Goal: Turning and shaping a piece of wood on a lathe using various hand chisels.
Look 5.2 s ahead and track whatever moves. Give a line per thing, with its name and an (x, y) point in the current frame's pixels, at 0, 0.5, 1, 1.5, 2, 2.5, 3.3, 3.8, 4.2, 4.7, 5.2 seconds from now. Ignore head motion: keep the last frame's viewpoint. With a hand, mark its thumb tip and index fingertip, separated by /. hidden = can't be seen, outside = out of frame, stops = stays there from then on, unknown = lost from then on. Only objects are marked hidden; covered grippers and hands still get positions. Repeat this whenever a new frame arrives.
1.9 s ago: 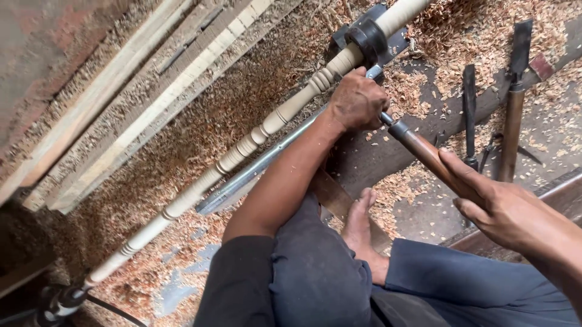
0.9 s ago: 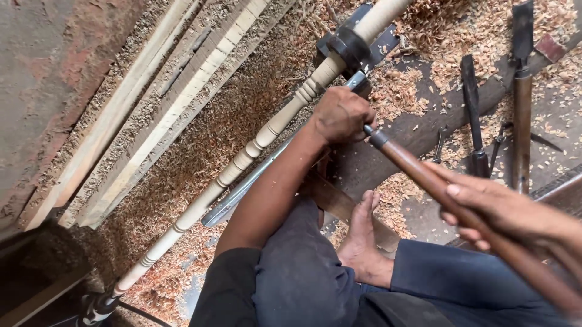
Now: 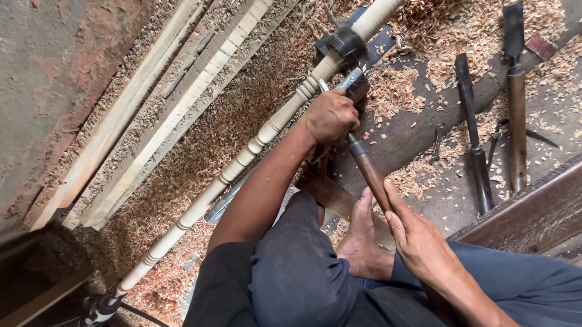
long turning chisel with reddish-brown wooden handle: (373, 177) (403, 178) (419, 154) (413, 145) (398, 167) (376, 172) (386, 180) (399, 176) (396, 168) (393, 170) (391, 172)
left hand: (344, 137)/(347, 135) (342, 121)/(342, 124) (358, 106)/(351, 115) (367, 97)/(353, 112) (370, 117)/(359, 120) (358, 124)/(349, 127) (349, 122)/(343, 128) (358, 117)/(349, 123) (361, 114)/(350, 125) (361, 114)/(348, 122) (352, 123)/(346, 125)
right hand: (387, 215)/(390, 177) (430, 193)/(406, 186) (431, 186)/(428, 147) (447, 187)/(431, 144) (415, 210)/(413, 167) (390, 207)/(391, 172) (403, 202)/(394, 171) (427, 199)/(406, 190) (411, 218)/(404, 163) (416, 213)/(414, 169) (417, 198)/(402, 172)

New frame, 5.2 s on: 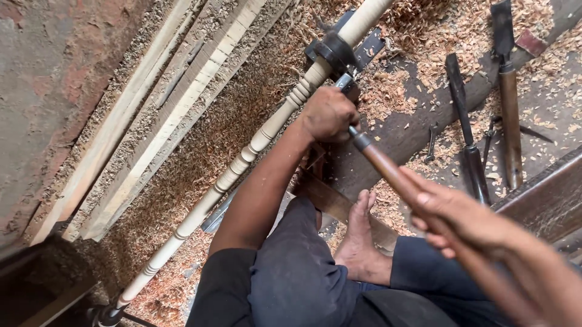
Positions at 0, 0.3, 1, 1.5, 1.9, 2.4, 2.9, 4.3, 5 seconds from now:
long turning chisel with reddish-brown wooden handle: (393, 174) (390, 175) (379, 187) (399, 180) (419, 165) (425, 154) (405, 157) (394, 177) (415, 170)
left hand: (351, 126)/(345, 128) (357, 120)/(346, 125) (342, 133)/(346, 135) (358, 123)/(354, 128) (369, 106)/(356, 121) (361, 100)/(353, 113) (365, 104)/(354, 117) (351, 123)/(345, 125) (370, 111)/(360, 120)
right hand: (422, 199)/(405, 174) (417, 201)/(402, 175) (389, 215)/(392, 179) (428, 201)/(408, 194) (429, 191)/(427, 153) (436, 180)/(428, 139) (438, 195)/(422, 151) (419, 197)/(406, 172) (422, 208)/(422, 163)

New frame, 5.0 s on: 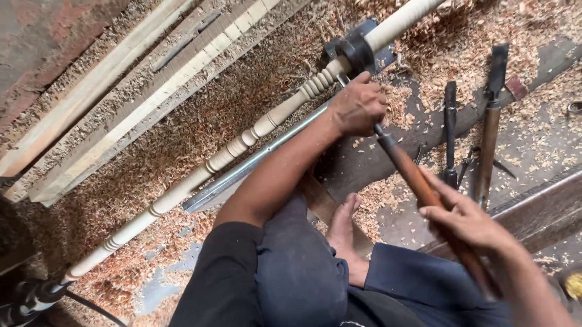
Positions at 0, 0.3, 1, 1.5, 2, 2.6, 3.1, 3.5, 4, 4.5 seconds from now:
long turning chisel with reddish-brown wooden handle: (413, 176) (417, 176) (414, 154) (405, 170) (422, 163) (380, 173) (382, 181) (398, 178) (417, 164) (418, 160)
left hand: (377, 114)/(367, 120) (367, 109)/(360, 119) (379, 93)/(365, 108) (380, 110)/(365, 115) (369, 112)/(363, 114) (358, 130)/(359, 128) (356, 124)/(355, 126) (359, 114)/(356, 116) (377, 99)/(368, 111) (373, 93)/(365, 107)
right hand: (416, 213)/(420, 171) (419, 203)/(422, 161) (439, 203)/(434, 152) (419, 204)/(424, 168) (454, 173)/(433, 156) (391, 209)/(399, 173) (391, 205)/(399, 175) (427, 194)/(401, 189) (422, 189)/(424, 155) (424, 186)/(426, 153)

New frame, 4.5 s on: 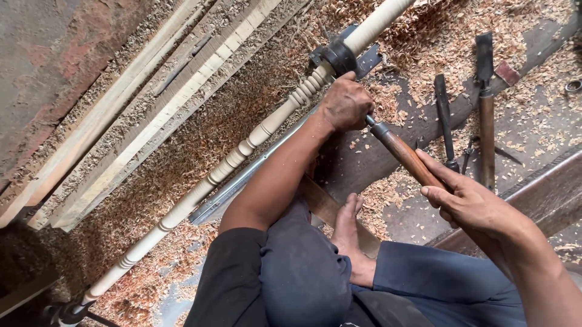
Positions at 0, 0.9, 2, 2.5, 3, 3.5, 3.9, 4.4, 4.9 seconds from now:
long turning chisel with reddish-brown wooden handle: (411, 163) (398, 168) (386, 177) (415, 177) (408, 188) (405, 164) (411, 173) (417, 179) (427, 170)
left hand: (362, 100)/(356, 115) (372, 116)/(361, 121) (359, 122)/(348, 124) (351, 116)/(351, 118) (373, 125)/(361, 130) (375, 110)/(362, 123) (377, 112)/(364, 120) (358, 116)/(355, 124) (334, 101)/(333, 97)
right hand: (418, 190)/(418, 155) (413, 202)/(414, 163) (401, 197)/(397, 166) (438, 179)/(412, 165) (412, 223)/(415, 183) (435, 212)/(420, 162) (431, 210)/(432, 170) (429, 186)/(414, 164) (396, 163)/(395, 141)

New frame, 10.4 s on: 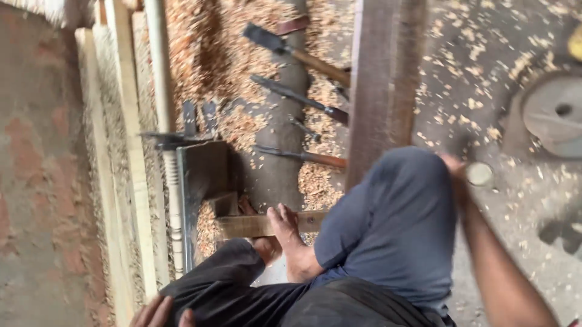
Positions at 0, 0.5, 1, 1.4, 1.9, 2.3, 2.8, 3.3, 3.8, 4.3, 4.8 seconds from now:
small folded piece of red sandpaper: (291, 25) outside (344, 118) (199, 222) (211, 208) (212, 221) (204, 240) hidden hidden hidden hidden
right hand: (438, 151)/(438, 142) outside (306, 148)/(296, 142) (142, 301)/(138, 297) (161, 270)/(167, 267) (160, 290)/(154, 286) (149, 297)/(150, 300) (143, 289)/(161, 274) (158, 288)/(161, 288) (158, 283)/(162, 278) (163, 264)/(175, 268)

